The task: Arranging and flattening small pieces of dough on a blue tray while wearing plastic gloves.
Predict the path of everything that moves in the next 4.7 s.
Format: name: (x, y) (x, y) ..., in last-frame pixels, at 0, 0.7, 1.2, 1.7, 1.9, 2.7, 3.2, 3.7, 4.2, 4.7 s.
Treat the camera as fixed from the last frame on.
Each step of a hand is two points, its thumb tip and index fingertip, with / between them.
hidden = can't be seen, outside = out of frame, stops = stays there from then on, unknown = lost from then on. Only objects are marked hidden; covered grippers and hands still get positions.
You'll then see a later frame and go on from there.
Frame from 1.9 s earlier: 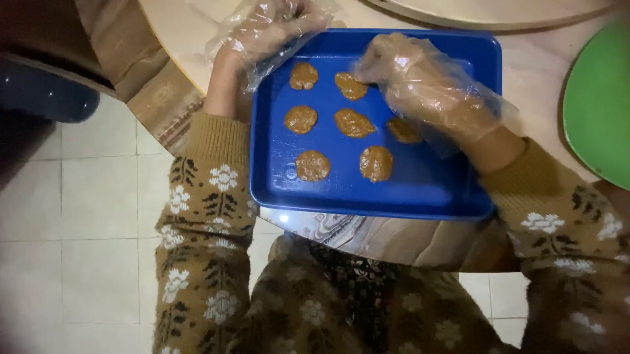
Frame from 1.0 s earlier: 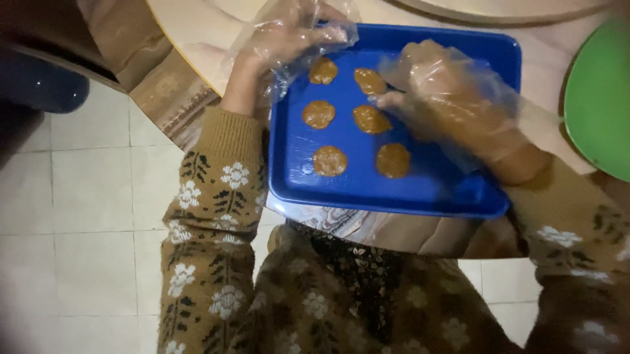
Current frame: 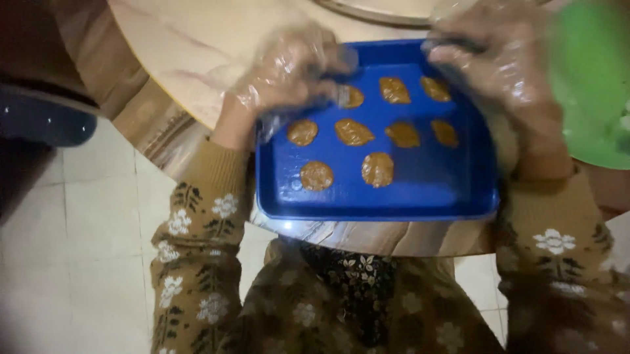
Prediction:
left hand: (336, 91)/(349, 61) (365, 107)/(371, 91) (358, 111)/(369, 92) (357, 100)/(367, 78) (356, 99)/(361, 84) (361, 111)/(357, 95) (366, 104)/(342, 100) (361, 101)/(337, 99) (343, 99)/(358, 76) (351, 104)/(367, 85)
right hand: (430, 51)/(433, 33) (442, 44)/(428, 26) (469, 29)/(467, 26) (430, 48)/(425, 26) (430, 52)/(426, 29) (424, 55)/(423, 30) stops

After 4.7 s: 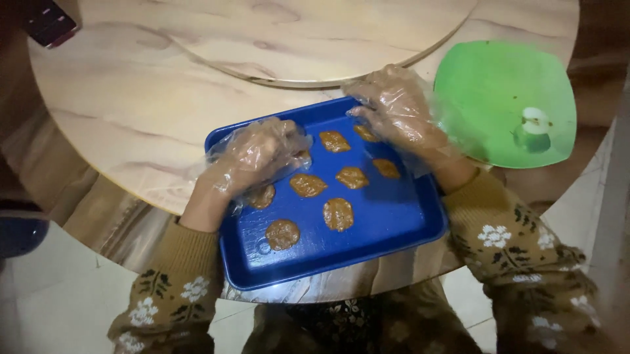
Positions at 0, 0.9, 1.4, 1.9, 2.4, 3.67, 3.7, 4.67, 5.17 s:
blue plastic tray: (327, 192) (325, 192) (326, 191) (326, 178) (324, 179) (330, 179) (330, 181) stops
left hand: (298, 161)/(309, 142) (295, 163)/(294, 146) (294, 159)/(291, 150) (269, 154)/(273, 139) (297, 161)/(296, 153) (253, 163)/(254, 147) (253, 164)/(254, 150) (268, 163)/(269, 151) (261, 163)/(271, 151)

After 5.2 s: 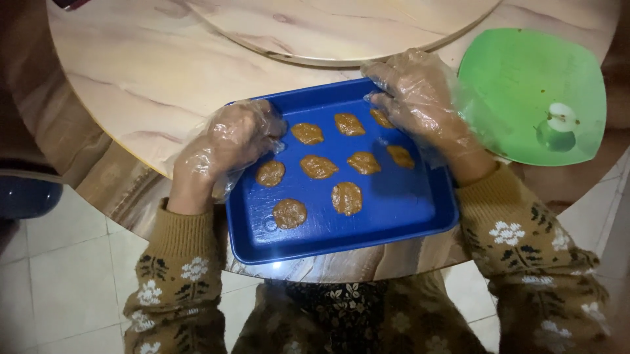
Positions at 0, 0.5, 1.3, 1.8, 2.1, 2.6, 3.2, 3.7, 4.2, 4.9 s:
left hand: (273, 143)/(284, 132) (260, 145)/(281, 130) (271, 141)/(281, 133) (272, 137)/(283, 133) (272, 136)/(285, 133) (266, 145)/(279, 132) (264, 142)/(268, 132) (237, 130)/(242, 135) (256, 126)/(253, 119) (279, 134)/(283, 130)
right hand: (369, 96)/(368, 66) (370, 98)/(368, 68) (385, 80)/(376, 62) (382, 81)/(374, 65) (386, 83)/(376, 69) (369, 96)/(366, 65) stops

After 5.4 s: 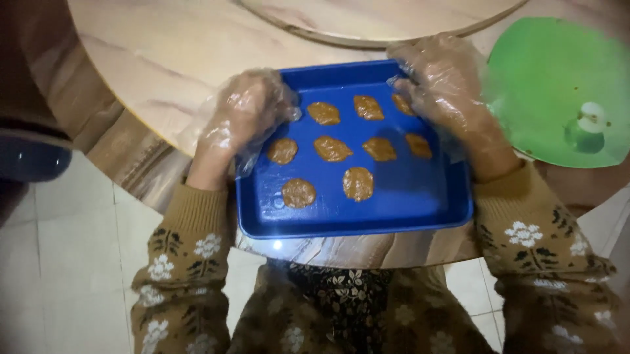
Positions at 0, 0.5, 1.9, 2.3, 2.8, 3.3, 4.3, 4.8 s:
blue plastic tray: (355, 150) (352, 147) (349, 145) (347, 136) (351, 148) (349, 142) (348, 143) (348, 148)
left hand: (292, 108)/(287, 104) (279, 111)/(277, 118) (283, 98)/(274, 93) (291, 103)/(288, 97) (296, 118)/(297, 106) (276, 140)/(284, 135) (291, 151)/(299, 136) (302, 149)/(300, 142)
right hand: (396, 84)/(393, 50) (395, 83)/(392, 53) (388, 81)/(389, 55) (387, 75)/(383, 46) (389, 86)/(389, 53) (389, 78)/(392, 55) (392, 83)/(388, 48) (390, 75)/(391, 48)

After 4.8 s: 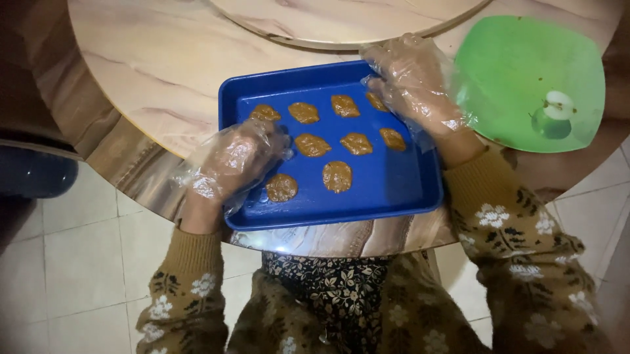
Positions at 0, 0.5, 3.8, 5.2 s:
left hand: (286, 146)/(285, 141) (266, 152)/(268, 139) (268, 146)/(277, 133) (246, 154)/(252, 158)

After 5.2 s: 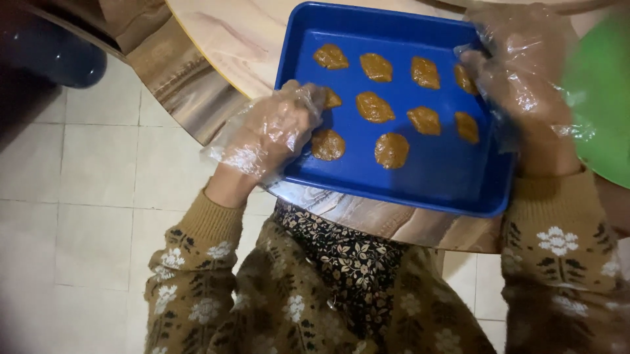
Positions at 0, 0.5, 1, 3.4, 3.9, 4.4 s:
brown dough piece: (328, 98) (327, 98) (329, 100) (318, 85) stops
brown dough piece: (328, 145) (328, 145) (328, 145) hidden (315, 133) (314, 130)
left hand: (300, 100)/(306, 106) (295, 83)/(288, 98) (306, 78)/(306, 82) (293, 138)/(324, 128) (293, 141)/(315, 119) (270, 125)/(298, 113)
right hand: (460, 50)/(472, 12) (460, 54)/(468, 17) (459, 55)/(468, 13) (474, 27)/(486, 38) (485, 41)/(472, 33) (481, 41)/(467, 25)

